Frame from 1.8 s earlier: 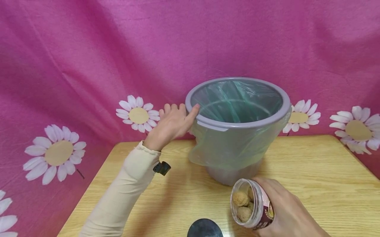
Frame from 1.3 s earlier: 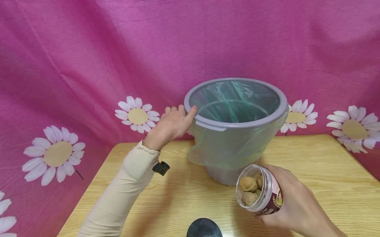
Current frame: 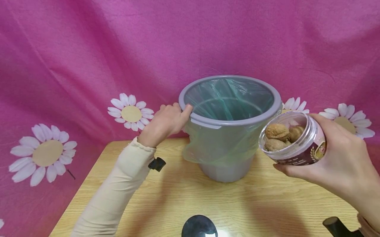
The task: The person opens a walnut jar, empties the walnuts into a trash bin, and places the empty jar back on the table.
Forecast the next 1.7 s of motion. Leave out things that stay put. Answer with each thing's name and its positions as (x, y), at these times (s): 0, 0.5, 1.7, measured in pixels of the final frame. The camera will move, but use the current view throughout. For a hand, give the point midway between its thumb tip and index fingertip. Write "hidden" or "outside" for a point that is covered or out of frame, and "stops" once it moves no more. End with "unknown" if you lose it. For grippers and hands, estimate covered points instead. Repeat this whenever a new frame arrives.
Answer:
clear plastic jar with maroon label: (293, 139) (300, 120) (282, 77)
bunch of walnuts: (282, 136) (288, 117) (273, 78)
right hand: (287, 145) (294, 127) (286, 83)

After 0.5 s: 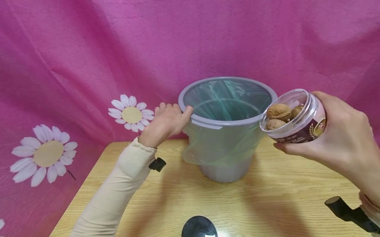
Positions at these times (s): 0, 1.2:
clear plastic jar with maroon label: (294, 118) (277, 77)
bunch of walnuts: (282, 115) (268, 78)
right hand: (288, 125) (280, 83)

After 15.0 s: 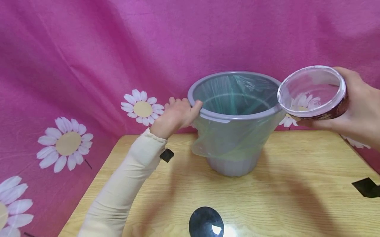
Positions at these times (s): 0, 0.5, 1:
clear plastic jar with maroon label: (312, 94) (293, 143) (261, 202)
right hand: (307, 101) (290, 147) (261, 199)

